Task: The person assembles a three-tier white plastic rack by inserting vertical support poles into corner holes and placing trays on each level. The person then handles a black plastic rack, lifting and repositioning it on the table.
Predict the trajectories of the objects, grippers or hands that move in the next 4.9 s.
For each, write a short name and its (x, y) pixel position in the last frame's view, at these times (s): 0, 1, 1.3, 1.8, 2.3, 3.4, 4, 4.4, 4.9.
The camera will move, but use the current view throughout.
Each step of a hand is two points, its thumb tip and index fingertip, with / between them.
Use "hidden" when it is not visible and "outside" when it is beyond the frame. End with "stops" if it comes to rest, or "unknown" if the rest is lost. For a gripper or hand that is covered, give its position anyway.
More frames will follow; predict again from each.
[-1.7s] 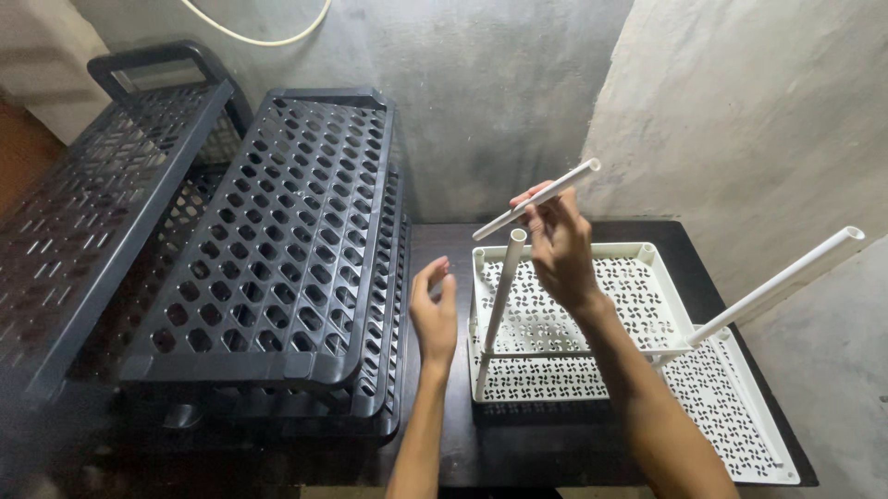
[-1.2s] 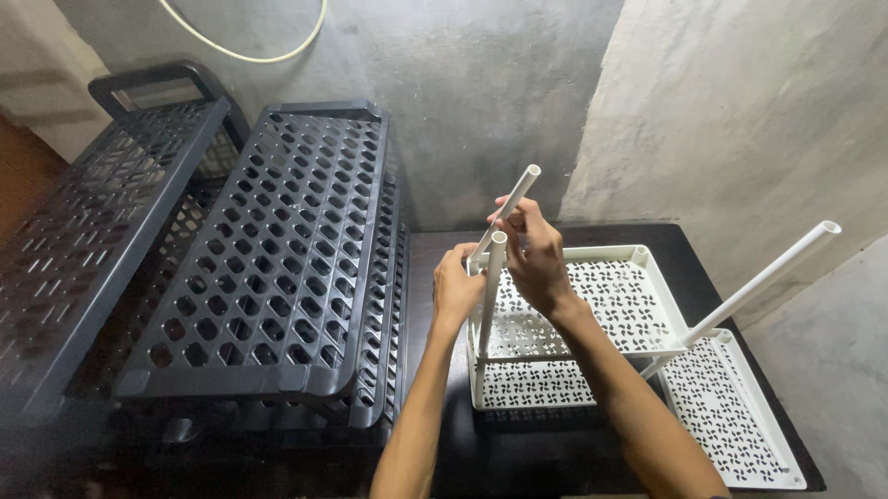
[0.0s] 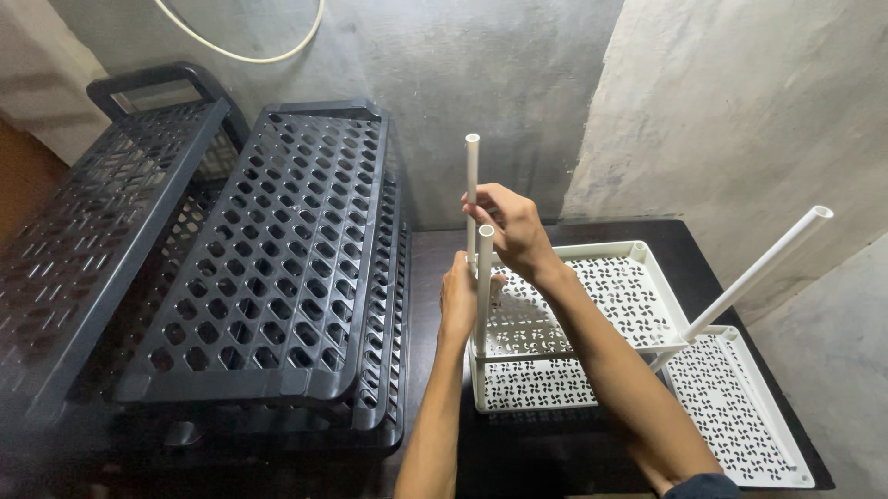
left hand: (506, 278)/(479, 267) (482, 251)/(481, 255) (499, 266)/(480, 255) stops
right hand: (470, 208)/(469, 198) (465, 192)/(470, 161) (459, 133)/(450, 135) (473, 118)/(472, 161) (463, 124)/(471, 163) (454, 123)/(456, 158) (452, 117)/(460, 159) (454, 124)/(461, 159) (448, 138)/(459, 152)

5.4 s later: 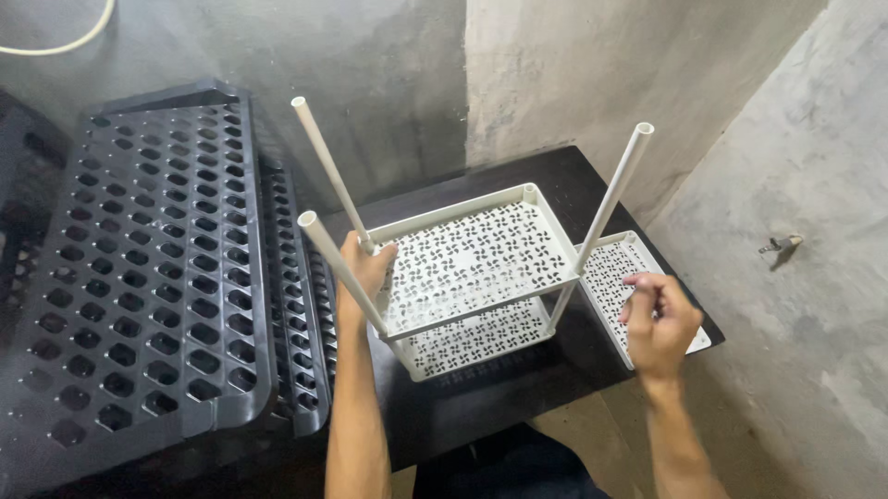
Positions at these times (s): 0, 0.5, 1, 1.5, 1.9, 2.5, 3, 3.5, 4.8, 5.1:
white plastic pole: (642, 265) (642, 265) (668, 279) (705, 212) (616, 132) (545, 122) (513, 120) (513, 122) (531, 124) (527, 123)
left hand: (393, 246)/(376, 242) (361, 243)/(357, 244) (392, 356)/(368, 337) (477, 314)/(489, 289) (504, 323)/(488, 305) (500, 205)/(492, 191) (506, 197)/(495, 187) (509, 200)/(497, 195) stops
right hand: (643, 281)/(626, 283) (673, 311)/(671, 299) (667, 309)/(669, 307) (636, 252)/(643, 247) (552, 171)/(556, 157) (513, 170)/(512, 156) (502, 179)/(498, 164) (510, 109)/(502, 95) (533, 58)/(527, 96) (534, 56)/(528, 70)

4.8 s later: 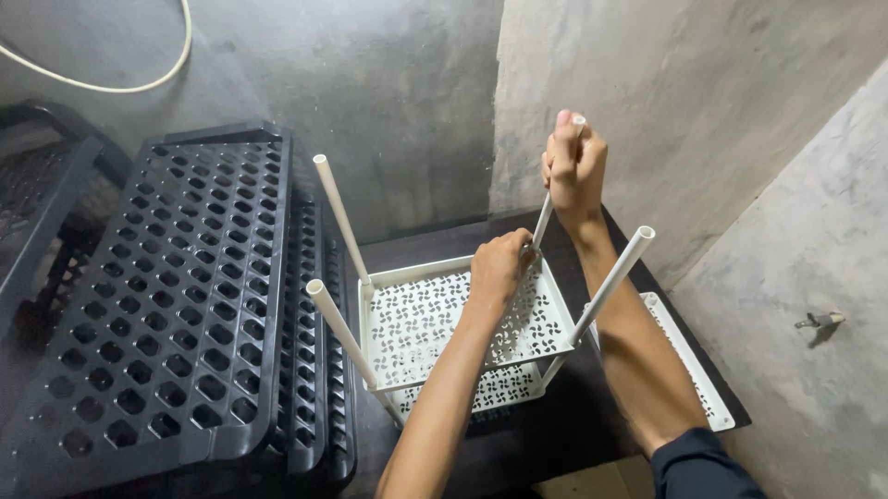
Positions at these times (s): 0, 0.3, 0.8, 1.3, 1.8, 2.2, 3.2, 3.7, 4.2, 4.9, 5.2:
white plastic pole: (556, 186) (549, 184) (546, 185) (544, 173) (546, 176) (542, 177) (561, 176) (582, 172) (583, 178) (536, 202) (536, 202)
left hand: (534, 251)/(528, 241) (534, 251)/(527, 242) (534, 253)/(527, 242) (534, 253)/(525, 244) (535, 251)/(526, 241) (535, 251)/(526, 241) (540, 246)/(532, 234) (545, 245)/(534, 233) (542, 246)/(533, 233) (538, 255)/(530, 233) (537, 268)/(518, 219)
right hand: (567, 115)/(559, 150) (567, 115)/(560, 127) (568, 111)/(568, 149) (556, 112)/(552, 142) (558, 118)/(550, 143) (549, 116)/(550, 162) (552, 138)/(558, 176) (542, 170)/(549, 205) (542, 187)/(543, 206) (617, 405)/(639, 385) (627, 415)/(635, 392)

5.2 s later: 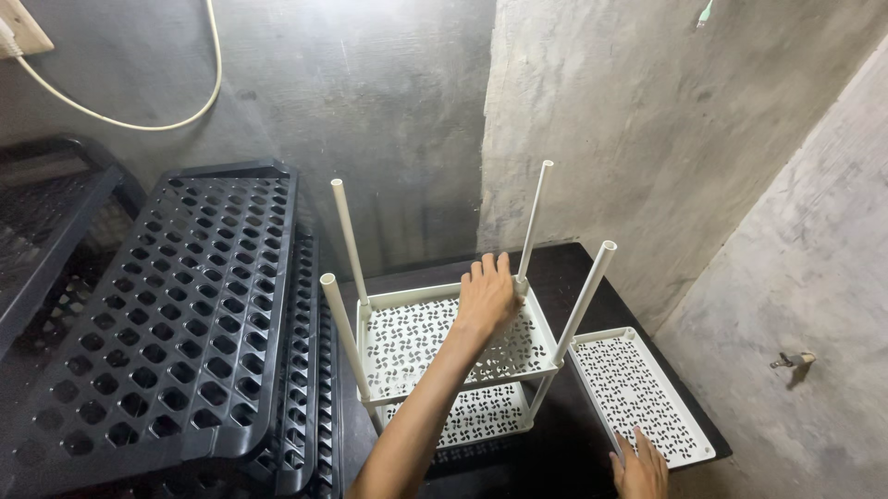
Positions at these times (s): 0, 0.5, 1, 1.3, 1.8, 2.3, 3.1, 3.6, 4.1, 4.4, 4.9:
white perforated plastic tray: (637, 396) (657, 377) (671, 142) (489, 140) (412, 191) (407, 218) (424, 215) (444, 210) (445, 207) (446, 208) (439, 217)
left hand: (519, 299)/(501, 254) (515, 349)/(493, 296) (430, 349)/(434, 330) (185, 275)/(226, 233) (226, 255)/(264, 218) (259, 271)/(281, 223) (293, 277)/(298, 226) (316, 273)/(309, 228) (300, 268)/(295, 228) (297, 272)/(294, 230) (347, 289)/(297, 231)
right hand: (609, 447)/(615, 423) (656, 431)/(660, 412) (732, 272)/(728, 245) (618, 207)/(599, 179) (547, 231)/(522, 221) (558, 247)/(530, 226) (569, 247)/(570, 213) (578, 242)/(597, 198) (581, 249)/(591, 200) (587, 245)/(596, 199) (585, 252)/(603, 202)

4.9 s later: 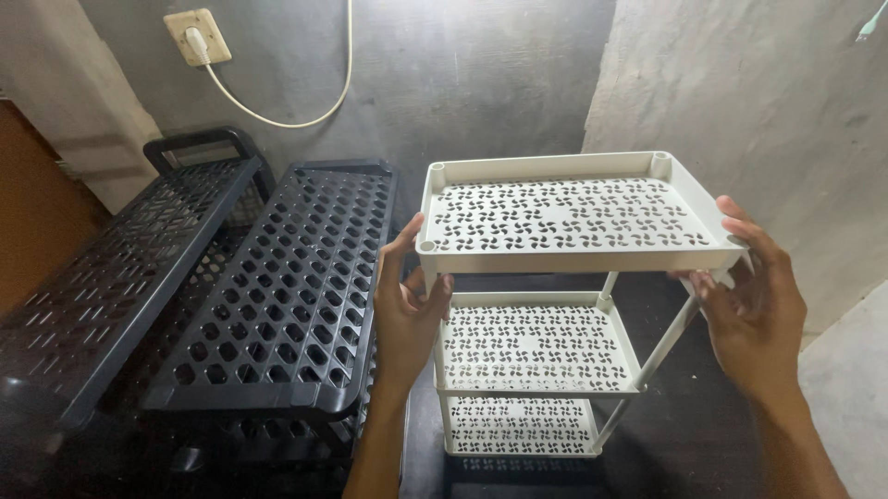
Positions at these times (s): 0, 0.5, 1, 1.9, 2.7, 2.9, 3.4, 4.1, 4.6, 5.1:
white plastic pole: (446, 282) (446, 282) (446, 282) (446, 282) (446, 282) (446, 282) (446, 282) (433, 296) (434, 300) (434, 314)
white perforated plastic tray: (559, 215) (560, 215) (562, 219) (551, 227) (557, 236) (546, 231) (544, 224) (550, 229) (548, 231) (553, 242)
left hand: (451, 274)/(418, 217) (444, 265)/(411, 216) (451, 267)/(430, 237) (438, 271)/(422, 257) (452, 278)/(429, 251) (378, 277)/(386, 246) (438, 205)/(409, 162) (445, 204)/(422, 163) (439, 206)/(405, 157) (426, 212)/(410, 172)
right hand: (697, 273)/(726, 223) (698, 277)/(730, 222) (690, 283)/(731, 240) (692, 281)/(738, 259) (688, 190)/(665, 170) (655, 205)/(662, 169) (629, 216)/(653, 160) (633, 211)/(651, 166) (637, 226)/(648, 169) (663, 225)/(655, 170)

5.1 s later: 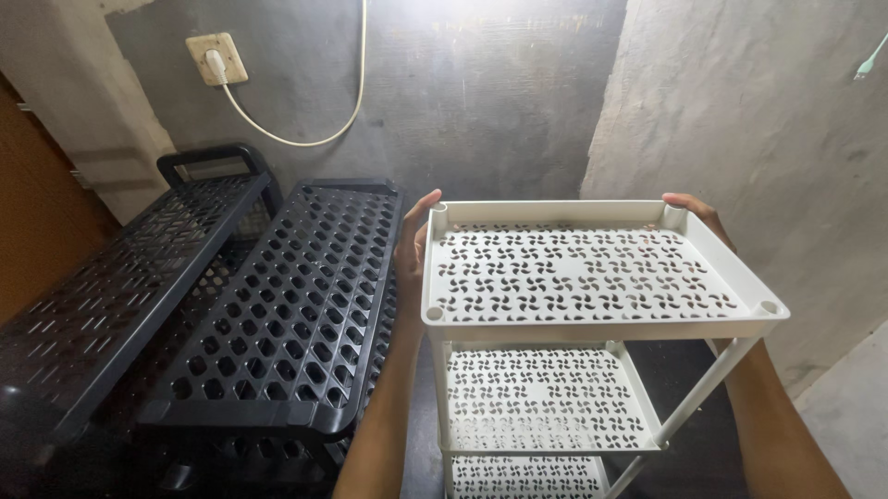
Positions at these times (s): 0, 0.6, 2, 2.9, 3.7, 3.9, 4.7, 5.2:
white plastic pole: (455, 335) (458, 353) (446, 347) hidden hidden hidden (451, 294) (451, 294)
white perforated plastic tray: (572, 268) (635, 311) (595, 286) (522, 263) (507, 255) (504, 257) (541, 227) (556, 235)
left hand: (447, 235)/(432, 195) (450, 282)/(477, 254) (461, 262)/(444, 220) (436, 206)/(437, 187) (447, 224)/(435, 179) (448, 223)/(435, 175) (452, 201)/(443, 166) (452, 211)/(440, 178)
right hand: (681, 255)/(671, 202) (709, 232)/(686, 184) (684, 237)/(670, 188) (656, 242)/(660, 207) (662, 247)/(658, 201) (649, 249)/(648, 207) (660, 195)/(651, 167) (558, 305)/(570, 251)

